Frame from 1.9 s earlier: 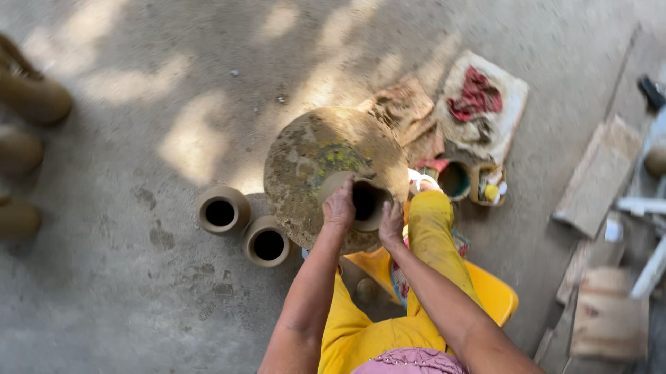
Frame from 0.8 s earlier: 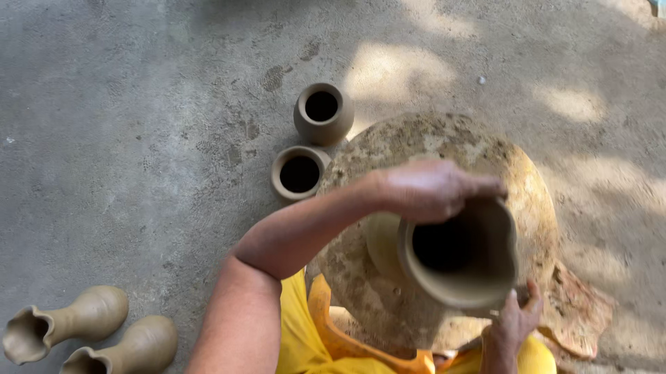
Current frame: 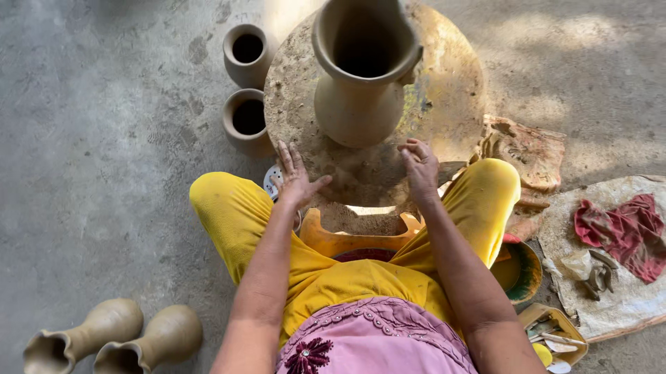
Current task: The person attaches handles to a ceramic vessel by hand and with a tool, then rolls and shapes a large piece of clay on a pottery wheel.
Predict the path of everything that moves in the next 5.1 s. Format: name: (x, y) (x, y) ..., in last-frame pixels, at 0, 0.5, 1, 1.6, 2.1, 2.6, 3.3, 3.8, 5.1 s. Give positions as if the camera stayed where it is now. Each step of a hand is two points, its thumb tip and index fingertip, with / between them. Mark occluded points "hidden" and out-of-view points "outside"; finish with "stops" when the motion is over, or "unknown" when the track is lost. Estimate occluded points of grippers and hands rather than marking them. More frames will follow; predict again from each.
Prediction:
left hand: (332, 179)/(288, 143) (322, 165)/(297, 148) (322, 186)/(300, 171) (328, 199)/(293, 154) (335, 201)/(299, 156) (333, 203)/(298, 158) (325, 199)/(294, 150) (305, 183)/(288, 153) (304, 179)/(290, 151)
right hand: (404, 151)/(402, 142) (436, 84)/(437, 65) (521, 239)/(520, 240) (472, 267)/(479, 269) (480, 100)/(482, 108) (406, 64)/(391, 64) (393, 82)/(384, 83) (382, 106)/(371, 95) (375, 77)/(372, 77)

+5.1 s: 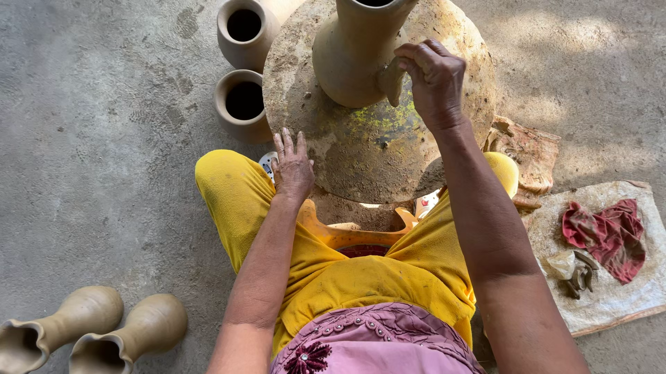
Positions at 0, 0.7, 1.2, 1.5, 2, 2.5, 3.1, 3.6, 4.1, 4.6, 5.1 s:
left hand: (311, 163)/(299, 133) (310, 161)/(297, 130) (312, 161)/(300, 130) (320, 168)/(301, 136) (332, 164)/(314, 162) (293, 116)/(262, 107) (290, 121)/(255, 113) stops
right hand: (400, 52)/(396, 52) (401, 67)/(397, 48) (452, 85)/(453, 75) (389, 116)/(402, 92) (413, 97)/(415, 90) (417, 91)/(412, 92) (415, 92)/(410, 93) (414, 86)/(408, 92) (402, 91)/(401, 81) stops

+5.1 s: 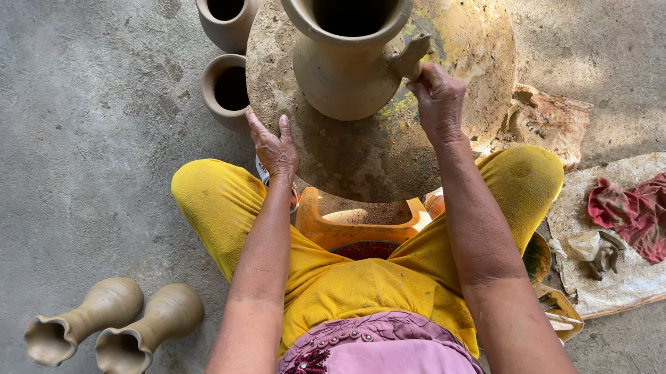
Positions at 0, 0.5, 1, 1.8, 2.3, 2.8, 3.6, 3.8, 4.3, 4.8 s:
left hand: (283, 115)/(243, 110) (283, 117)/(242, 112) (286, 116)/(244, 113) (270, 115)/(233, 105) (242, 133)/(219, 135) (269, 138)/(244, 143) (288, 137)/(263, 140) (287, 136)/(260, 141) (288, 135)/(262, 138) (282, 133)/(256, 139)
right hand: (410, 76)/(406, 69) (393, 61)/(404, 50) (387, 74)/(402, 40) (435, 167)/(447, 162) (525, 265)/(529, 261) (487, 262)/(487, 264) (450, 9)/(447, 31) (422, 19)/(418, 30) (434, 18)/(411, 44) (405, 94)/(450, 47)

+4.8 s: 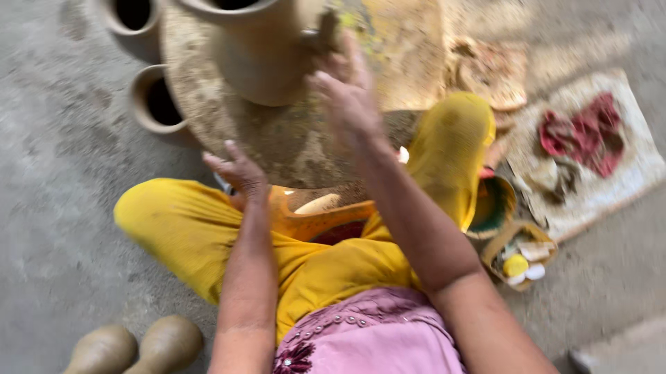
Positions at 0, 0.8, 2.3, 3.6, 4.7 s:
thin sculpting tool: hidden hidden hidden (417, 235) outside
left hand: (226, 142)/(202, 154) (232, 151)/(206, 158) (238, 164)/(238, 161) (289, 220)/(297, 213) (288, 215)/(235, 170)
right hand: (317, 74)/(349, 20) (519, 256)/(520, 253) (506, 250)/(516, 232) (412, 242)/(406, 233) outside

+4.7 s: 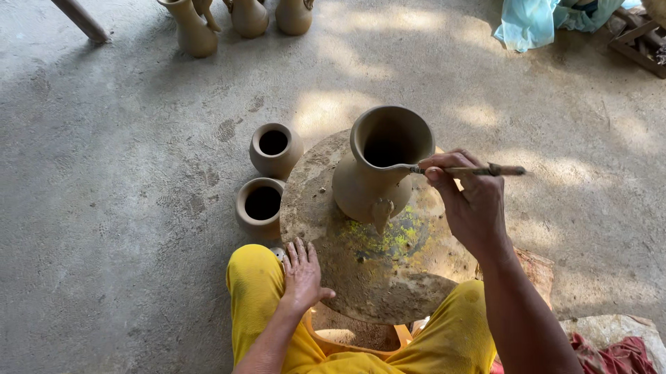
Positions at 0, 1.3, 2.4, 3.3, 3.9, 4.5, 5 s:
thin sculpting tool: (464, 170) (420, 140) (436, 155) (434, 164) (417, 218) (409, 229) (412, 232)
left hand: (333, 295)/(308, 242) (325, 236)/(313, 211) (327, 238)/(315, 215) stops
right hand: (431, 166)/(425, 163) (397, 147)/(394, 148) (406, 161)/(403, 163) (409, 162)/(406, 164) (398, 194)/(395, 191) (396, 204)/(395, 200) (396, 202)/(396, 199)

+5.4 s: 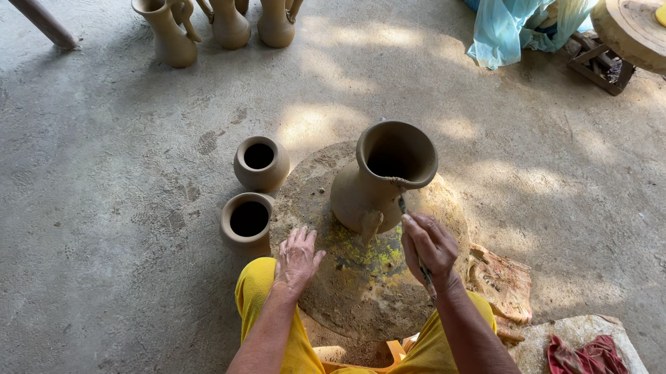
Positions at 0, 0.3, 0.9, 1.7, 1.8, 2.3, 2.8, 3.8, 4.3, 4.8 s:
round pottery wheel: (368, 240) (368, 240) (372, 233) (373, 222) stops
thin sculpting tool: (417, 247) (418, 251) (407, 242) (518, 276) (587, 330) outside hidden hidden hidden hidden
left hand: (323, 255)/(311, 232) (324, 255)/(312, 232) (323, 255)/(312, 232) (323, 250)/(317, 231) (326, 253)/(320, 241) (316, 303)/(312, 267) (316, 315)/(315, 269) (295, 252)/(281, 217) (296, 253)/(282, 219) (291, 250)/(276, 224)
right hand: (404, 221)/(404, 220) (406, 225)/(407, 224) (394, 220)/(395, 218) (496, 264)/(497, 264) (556, 311)/(559, 313) outside outside (463, 162)/(464, 173) (386, 136)/(382, 136) (452, 155)/(449, 156)

